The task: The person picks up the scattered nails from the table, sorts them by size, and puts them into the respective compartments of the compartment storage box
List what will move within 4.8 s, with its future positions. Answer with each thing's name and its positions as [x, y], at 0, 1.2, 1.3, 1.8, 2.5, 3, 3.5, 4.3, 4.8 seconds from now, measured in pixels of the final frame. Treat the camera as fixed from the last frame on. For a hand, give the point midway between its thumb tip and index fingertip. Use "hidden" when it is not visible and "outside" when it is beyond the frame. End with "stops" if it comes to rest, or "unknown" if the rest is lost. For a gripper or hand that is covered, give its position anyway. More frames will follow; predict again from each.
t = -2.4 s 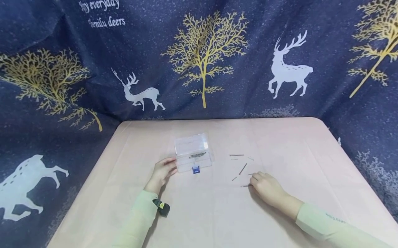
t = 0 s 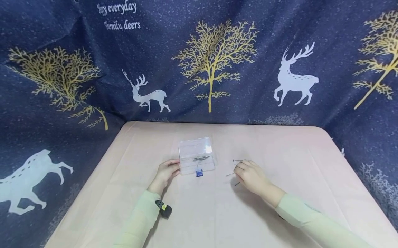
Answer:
long metal nail: [231, 174] [210, 159] [209, 158] [205, 154] [200, 157] hidden hidden hidden hidden
right hand: [236, 174] [215, 158] [214, 156] [212, 153] [205, 155] [212, 157] [223, 159] [242, 166] [247, 173]

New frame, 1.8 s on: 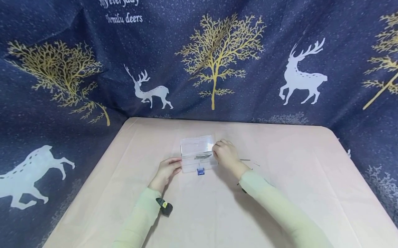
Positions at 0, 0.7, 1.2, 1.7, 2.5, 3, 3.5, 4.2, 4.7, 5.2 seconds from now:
long metal nail: [248, 176] [248, 176] [248, 176] [248, 176] [248, 176] [248, 176] [247, 175] [244, 171] [243, 172] [243, 167]
right hand: [214, 152] [207, 154] [214, 155] [226, 159] [244, 166] [250, 173] [249, 174] [248, 170] [247, 170] [250, 168]

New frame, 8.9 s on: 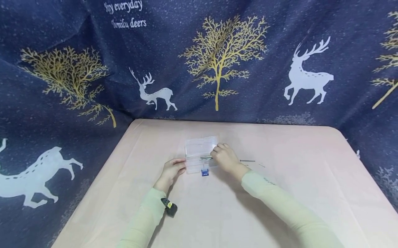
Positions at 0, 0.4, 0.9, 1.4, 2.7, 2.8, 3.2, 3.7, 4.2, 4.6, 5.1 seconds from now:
long metal nail: [248, 161] [248, 161] [248, 161] [248, 161] [246, 163] [246, 163] [246, 162] [247, 161] [247, 163] [244, 161] [237, 159]
right hand: [214, 156] [220, 157] [232, 156] [241, 157] [252, 162] [251, 161] [251, 160] [252, 160] [253, 160] [249, 159] [242, 157]

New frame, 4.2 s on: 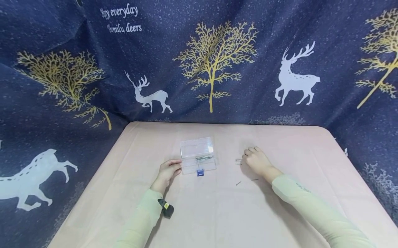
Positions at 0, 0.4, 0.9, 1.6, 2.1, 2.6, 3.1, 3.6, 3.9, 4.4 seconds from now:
long metal nail: [240, 161] [237, 158] [230, 156] [217, 155] [210, 154] [203, 154] [200, 155] [199, 156] hidden hidden
right hand: [246, 159] [243, 158] [235, 157] [224, 155] [215, 155] [208, 155] [203, 157] [205, 157] [207, 158] [217, 158]

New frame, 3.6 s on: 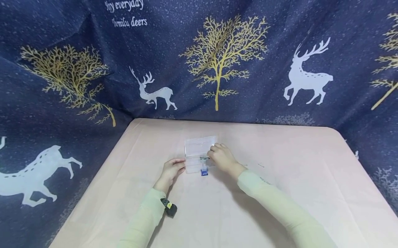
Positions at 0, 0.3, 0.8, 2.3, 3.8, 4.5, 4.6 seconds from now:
right hand: [210, 157] [212, 158] [223, 158] [253, 174] [263, 181] stops

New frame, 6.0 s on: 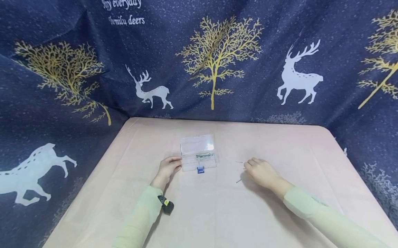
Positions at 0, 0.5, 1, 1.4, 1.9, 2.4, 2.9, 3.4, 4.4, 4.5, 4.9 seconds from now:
short metal nail: [244, 169] [236, 166] [226, 163] [218, 161] [211, 162] stops
right hand: [246, 169] [238, 163] [228, 161] [221, 158] [212, 158] [210, 159] [212, 160] [221, 166] [238, 180] stops

